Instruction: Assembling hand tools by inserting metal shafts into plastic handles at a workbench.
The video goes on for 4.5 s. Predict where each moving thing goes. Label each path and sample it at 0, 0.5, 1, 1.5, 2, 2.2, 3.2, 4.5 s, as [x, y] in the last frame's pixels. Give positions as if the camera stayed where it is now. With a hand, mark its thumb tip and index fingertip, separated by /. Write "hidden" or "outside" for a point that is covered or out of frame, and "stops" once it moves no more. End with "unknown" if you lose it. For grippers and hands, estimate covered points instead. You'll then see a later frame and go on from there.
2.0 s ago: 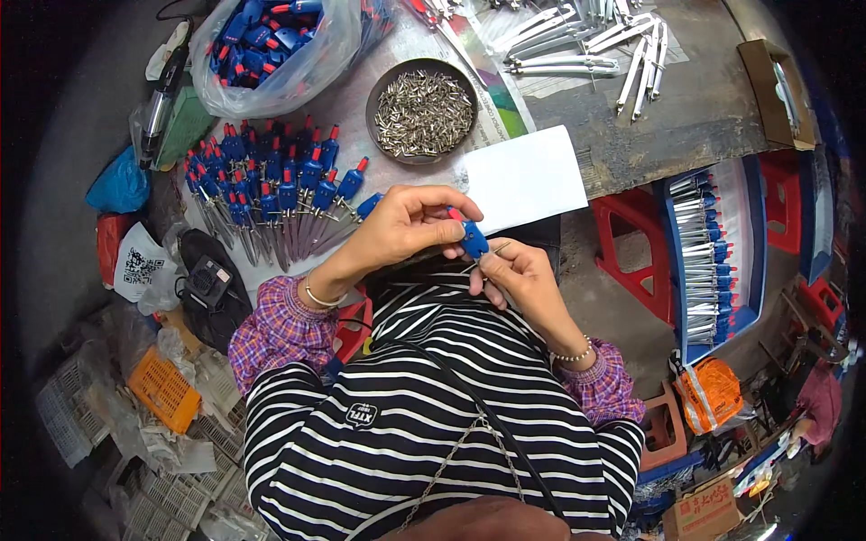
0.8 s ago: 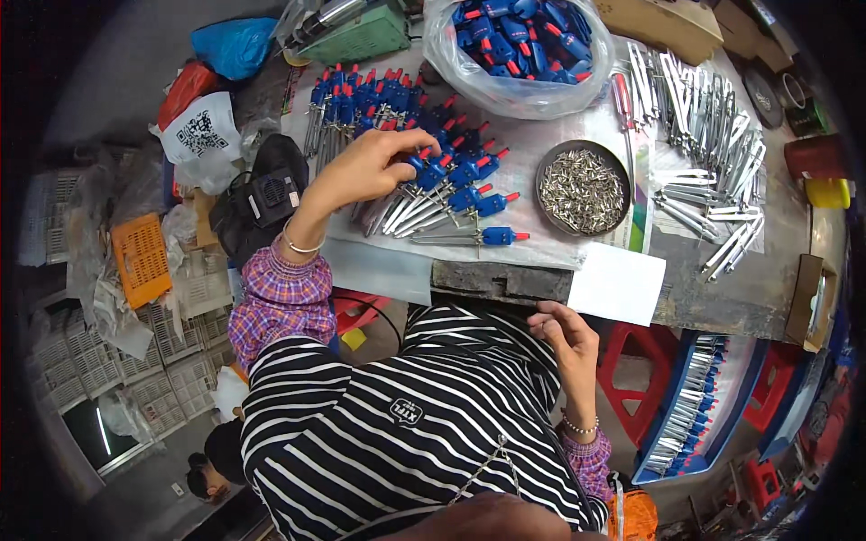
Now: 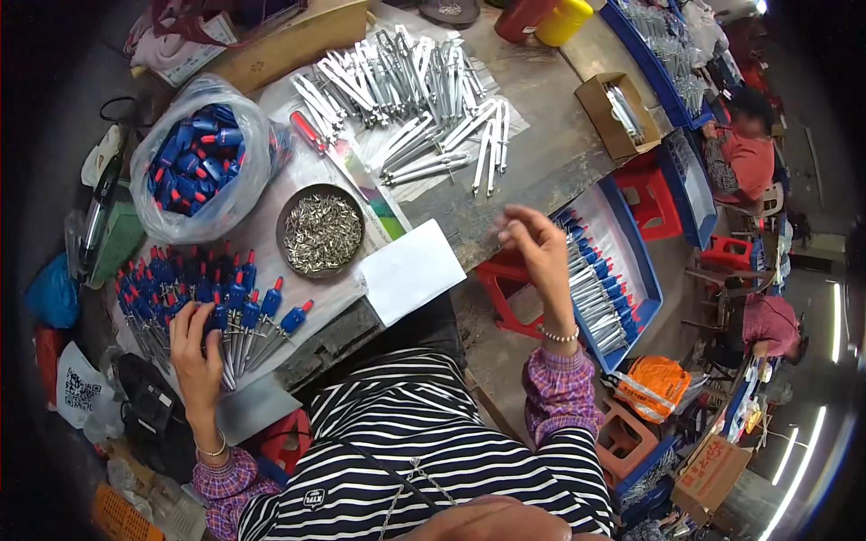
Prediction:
metal compass legs with cross screw: [503, 138] [500, 136] [502, 157] [501, 156] [520, 154] [537, 161] [404, 364] [411, 364]
left hand: [207, 333]/[205, 308] [205, 334]/[203, 315] [204, 336]/[202, 316] [212, 348]/[211, 331] [238, 367]/[238, 353] [257, 375]/[258, 362] [397, 362]/[395, 340] [401, 370]/[398, 353]
right hand: [513, 224]/[506, 211] [491, 136]/[516, 109] [518, 147]/[516, 141] [496, 138]/[500, 135] [534, 119]/[534, 118] [555, 129]/[553, 124] [407, 358]/[400, 341] [409, 383]/[399, 373]

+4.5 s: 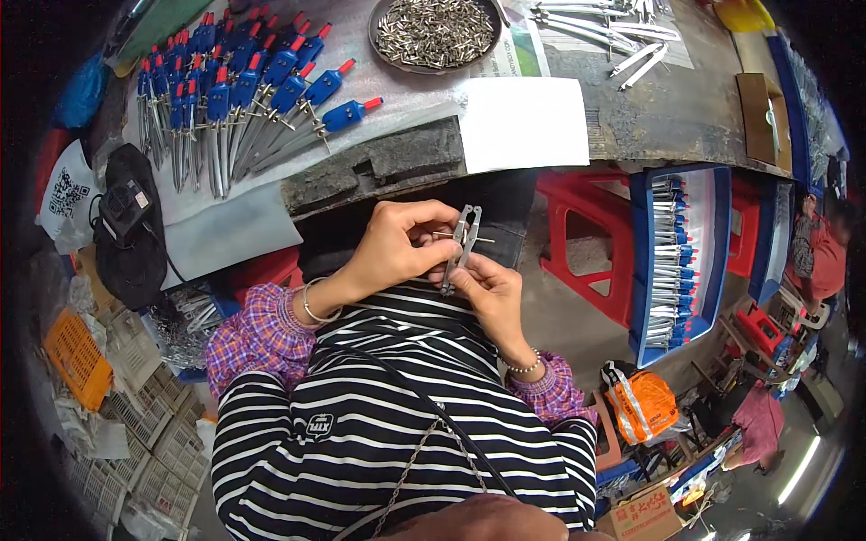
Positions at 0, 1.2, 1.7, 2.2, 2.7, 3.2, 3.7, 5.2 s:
metal compass legs with cross screw: [461, 249] [462, 246] [462, 246] [465, 250] [472, 254] [585, 206] [588, 177] [578, 167]
red-handled metal file: outside outside outside outside outside outside outside [606, 27]
left hand: [451, 248]/[455, 227] [466, 245]/[452, 236] [454, 237]/[466, 220] [457, 237]/[469, 220] [479, 238]/[485, 235] outside outside [687, 133]/[707, 128]
right hand: [450, 271]/[442, 254] [454, 271]/[445, 269] [456, 270]/[446, 254] [462, 272]/[452, 261] [470, 267]/[466, 247] [596, 215]/[585, 215] [596, 192]/[602, 181] [584, 190]/[593, 188]

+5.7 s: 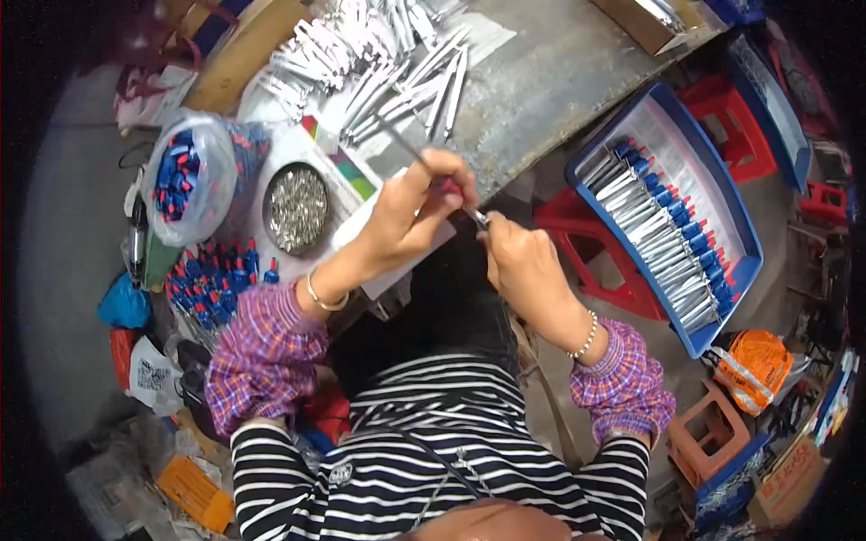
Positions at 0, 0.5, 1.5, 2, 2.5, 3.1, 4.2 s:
metal compass legs with cross screw: [482, 222] [452, 282] [424, 299] [420, 296] [437, 304] [437, 304] [417, 323]
red-handled metal file: [422, 162] [391, 230] [373, 250] [370, 268] [316, 136] [317, 151] [312, 141]
left hand: [456, 191]/[463, 172] [413, 257]/[423, 241] [396, 279]/[402, 271] [400, 286]/[403, 277] [294, 154]/[302, 137] [303, 157]/[317, 146] [168, 209]/[165, 194]
right hand: [484, 232]/[492, 224] [446, 285]/[436, 287] [426, 302]/[411, 304] [422, 305]/[414, 316] [434, 312]/[429, 321] [437, 313]/[433, 323] [416, 333]/[411, 340]

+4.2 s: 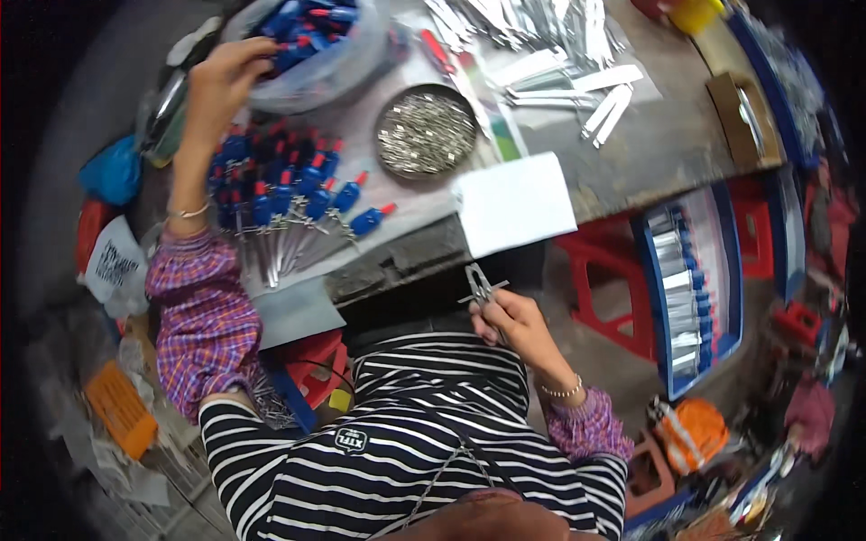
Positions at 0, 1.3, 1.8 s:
metal compass legs with cross screw: [486, 298] [471, 317] [468, 320]
blue plastic handle with red tip: [283, 57] [455, 283] [447, 295]
left hand: [260, 63]/[269, 44] [444, 289]/[459, 275] [438, 308]/[456, 286]
right hand: [483, 307]/[472, 312] [471, 318]/[459, 335] [469, 323]/[460, 340]

